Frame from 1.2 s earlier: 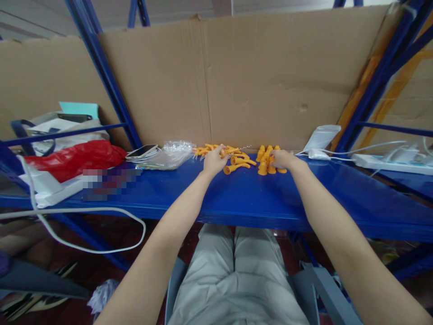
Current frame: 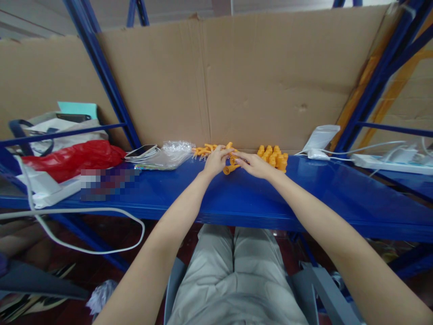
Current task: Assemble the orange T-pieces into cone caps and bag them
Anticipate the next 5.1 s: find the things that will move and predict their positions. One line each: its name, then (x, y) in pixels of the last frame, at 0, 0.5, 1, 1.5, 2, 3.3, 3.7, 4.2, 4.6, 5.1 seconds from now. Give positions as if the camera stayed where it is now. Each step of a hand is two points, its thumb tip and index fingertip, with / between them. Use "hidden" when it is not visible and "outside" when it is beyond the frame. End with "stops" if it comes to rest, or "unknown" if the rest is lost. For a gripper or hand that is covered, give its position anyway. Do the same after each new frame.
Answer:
orange T-handle corkscrew: (229, 147) (233, 146) (253, 145) (247, 143) (248, 144) hidden (224, 143) (222, 147) stops
orange T-handle corkscrew: (248, 160) (248, 160) (248, 160) (248, 160) (248, 160) (248, 160) (248, 160) (245, 159) (248, 161) (236, 162)
orange cone cap: (233, 162) (233, 162) (233, 162) (233, 162) (233, 162) (233, 162) (233, 162) (244, 165) (242, 165) (241, 163)
left hand: (226, 154)/(235, 150) (228, 153)/(237, 146) (242, 161)/(241, 163) (242, 168)/(241, 169) (234, 165)/(237, 167) unknown
right hand: (235, 160)/(227, 154) (235, 162)/(226, 157) (244, 154)/(240, 151) (243, 159)/(235, 155) (242, 160)/(233, 152) (245, 169)/(239, 166) (245, 168)/(240, 166) (248, 164)/(242, 164) (246, 167)/(241, 159) (247, 169)/(238, 165)

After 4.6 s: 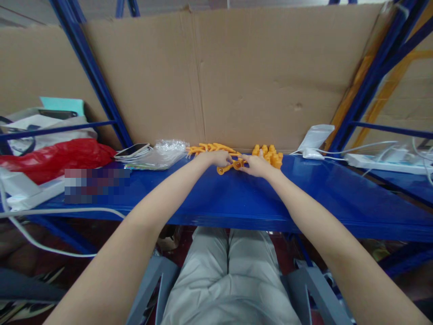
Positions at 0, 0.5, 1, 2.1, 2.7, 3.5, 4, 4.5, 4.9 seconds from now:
orange T-handle corkscrew: (242, 161) (230, 162) (228, 157) (225, 156) (217, 147) stops
orange cone cap: (237, 165) (235, 163) (240, 156) (235, 153) (236, 148) (237, 145) (237, 148) stops
left hand: (226, 166)/(233, 167) (229, 166)/(229, 169) (226, 161)/(227, 167) (225, 160)/(228, 153) (218, 151)/(220, 140) (219, 152)/(219, 140) (219, 152)/(219, 141) (217, 153)/(218, 141) (217, 154)/(216, 139)
right hand: (240, 167)/(235, 159) (242, 169)/(232, 165) (245, 161)/(238, 160) (240, 157)/(231, 157) (240, 148)/(237, 142) (242, 147)/(239, 141) (239, 146)/(240, 144) (240, 152)/(240, 146) (239, 153)/(241, 147)

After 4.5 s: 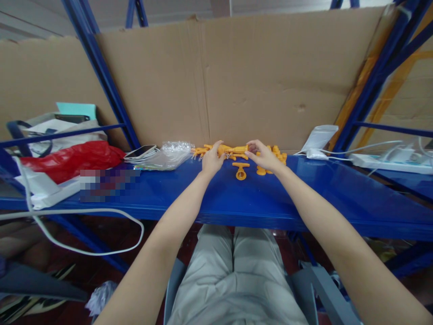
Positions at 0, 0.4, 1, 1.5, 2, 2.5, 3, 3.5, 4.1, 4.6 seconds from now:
right hand: (245, 152)/(245, 147) (244, 154)/(246, 148) (241, 151)/(246, 152) (242, 151)/(245, 151) (249, 155)/(244, 148) (250, 153)/(243, 146) (246, 149)/(244, 148) (246, 151)/(243, 146) (254, 154)/(245, 147) (256, 153)/(247, 147)

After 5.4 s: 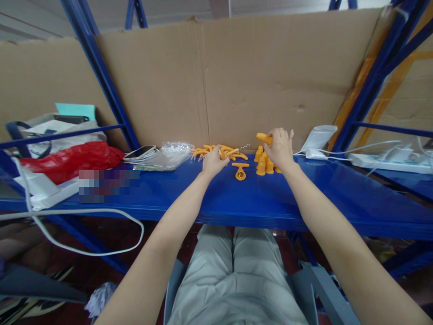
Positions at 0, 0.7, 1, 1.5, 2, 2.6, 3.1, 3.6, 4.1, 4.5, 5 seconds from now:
orange T-handle corkscrew: (225, 154) (225, 155) (225, 155) (225, 155) (226, 155) (225, 155) (227, 156) (229, 157) (230, 156) (231, 158) (234, 158)
orange cone cap: (265, 138) (258, 151) (253, 160) (254, 163) (254, 164) (254, 162) (257, 161) (257, 161) hidden hidden hidden
left hand: (227, 159)/(221, 147) (228, 159)/(222, 147) (228, 159)/(222, 148) (228, 159)/(223, 148) (228, 159)/(223, 148) (228, 160)/(223, 148) (228, 159)/(227, 146) (229, 161)/(231, 147) (228, 162)/(233, 148) (229, 161)/(234, 147) (229, 159)/(234, 152)
right hand: (266, 142)/(264, 137) (256, 153)/(255, 146) (255, 157)/(254, 155) (256, 160)/(254, 158) (255, 158)/(254, 158) (257, 161)/(250, 157) (258, 162)/(255, 153) (256, 161)/(253, 153) (241, 165)/(231, 155) (237, 165)/(226, 159) (240, 163)/(234, 159)

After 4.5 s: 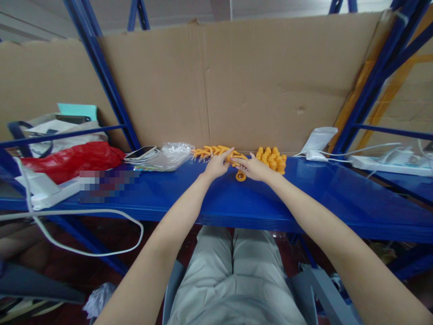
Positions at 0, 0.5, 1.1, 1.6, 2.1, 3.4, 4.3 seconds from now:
orange T-handle corkscrew: (231, 159) (235, 159) (242, 151) (243, 150) (239, 146) (213, 144) (214, 144)
left hand: (229, 162)/(234, 148) (229, 159)/(235, 152) (240, 163)/(240, 167) (240, 168)/(242, 167) (240, 164)/(239, 165) (219, 150)/(219, 149) (224, 158)/(225, 161)
right hand: (238, 166)/(227, 160) (240, 163)/(234, 160) (241, 167)/(234, 152) (241, 168)/(235, 150) (241, 167)/(232, 150) (231, 180)/(233, 178) (239, 169)/(235, 169)

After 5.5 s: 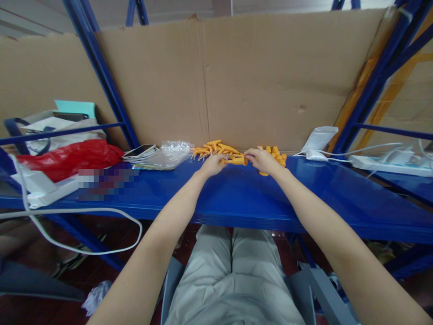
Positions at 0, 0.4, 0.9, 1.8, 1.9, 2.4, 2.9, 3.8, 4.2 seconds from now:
orange cone cap: (240, 161) (239, 161) (242, 158) (243, 158) (243, 159) (242, 158) (242, 158) (241, 158) (249, 157)
left hand: (225, 164)/(228, 161) (222, 162)/(225, 158) (225, 162)/(226, 157) (225, 163)/(226, 158) (225, 163)/(226, 159) (227, 168)/(227, 164) (227, 168)/(228, 164) (221, 164)/(223, 159) (217, 163)/(217, 158)
right hand: (247, 155)/(240, 157) (240, 162)/(239, 161) (245, 163)/(242, 156) (246, 162)/(241, 156) (247, 163)/(242, 155) (249, 157)/(240, 155) (251, 158)/(241, 154) (249, 160)/(241, 156) (254, 162)/(248, 155)

